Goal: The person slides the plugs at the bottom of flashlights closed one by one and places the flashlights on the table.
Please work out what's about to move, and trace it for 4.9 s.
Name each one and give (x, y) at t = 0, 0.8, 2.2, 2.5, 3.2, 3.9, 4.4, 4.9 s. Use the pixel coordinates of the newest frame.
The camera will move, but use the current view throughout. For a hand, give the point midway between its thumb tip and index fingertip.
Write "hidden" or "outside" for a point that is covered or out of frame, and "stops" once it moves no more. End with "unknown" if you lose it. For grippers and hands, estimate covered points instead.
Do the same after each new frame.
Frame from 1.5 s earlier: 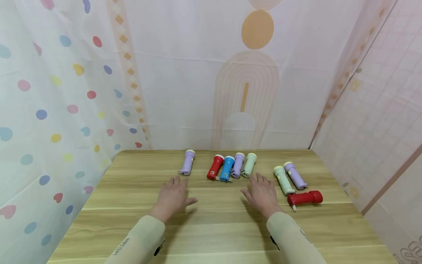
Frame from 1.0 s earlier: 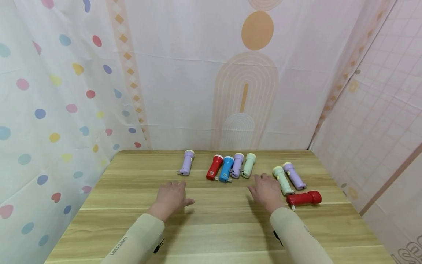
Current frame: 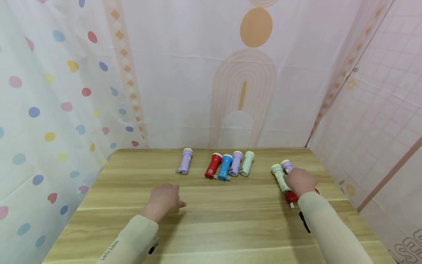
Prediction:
all-red flashlight: (295, 197) (300, 196) (302, 202) (305, 201) (308, 196) (310, 192) (311, 187) (296, 177)
right hand: (278, 179) (294, 188) (294, 196) (296, 199) (297, 202) (299, 197) (297, 192) (286, 184)

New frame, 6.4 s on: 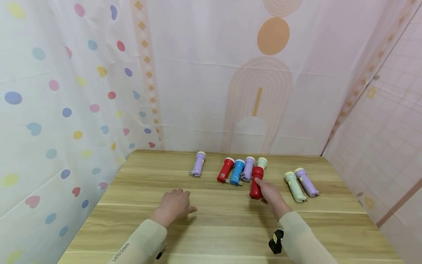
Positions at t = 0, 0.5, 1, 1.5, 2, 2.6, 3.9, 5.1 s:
all-red flashlight: (256, 183) (243, 184) (230, 185) (225, 186) stops
left hand: (181, 204) (187, 197) (194, 195) (202, 195) stops
right hand: (246, 181) (232, 182) (220, 183) (217, 182) (213, 182) stops

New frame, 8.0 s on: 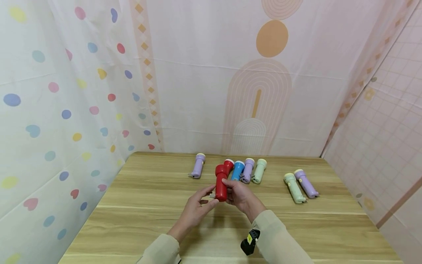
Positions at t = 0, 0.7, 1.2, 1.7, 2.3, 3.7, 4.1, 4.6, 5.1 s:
all-red flashlight: (222, 183) (221, 184) (220, 184) (220, 183) (219, 183) (217, 186) (215, 187) (210, 189) (203, 192)
left hand: (208, 191) (207, 192) (208, 192) (208, 191) (208, 190) (206, 192) (201, 190) (190, 185) (181, 179)
right hand: (211, 181) (211, 182) (211, 181) (211, 181) (210, 181) (207, 183) (205, 185) (201, 187) (193, 190)

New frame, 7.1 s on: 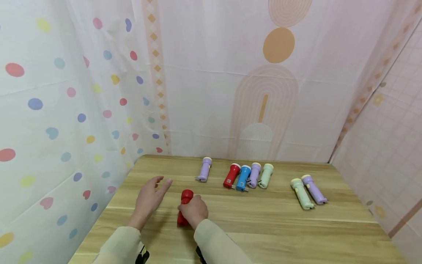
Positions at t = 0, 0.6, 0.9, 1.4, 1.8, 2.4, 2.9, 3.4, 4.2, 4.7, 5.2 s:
all-red flashlight: (185, 208) (178, 207) (177, 207) (172, 207) (165, 209) (153, 211) (153, 211) (153, 209) (159, 207) (166, 207) (168, 208)
right hand: (176, 204) (169, 204) (168, 204) (163, 205) (161, 210) (164, 210) (164, 209) (149, 210) (157, 206) (161, 206) (167, 209)

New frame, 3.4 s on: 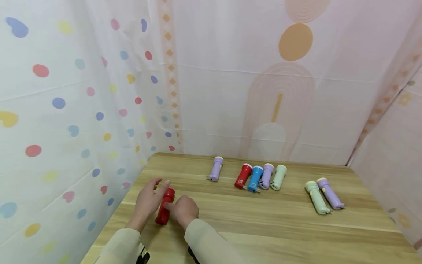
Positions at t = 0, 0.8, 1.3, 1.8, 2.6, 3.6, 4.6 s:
all-red flashlight: (166, 207) (172, 206) (179, 206) (181, 207) (186, 210) stops
right hand: (161, 207) (169, 204) (173, 204) (179, 207) (209, 195) (267, 190) (307, 189)

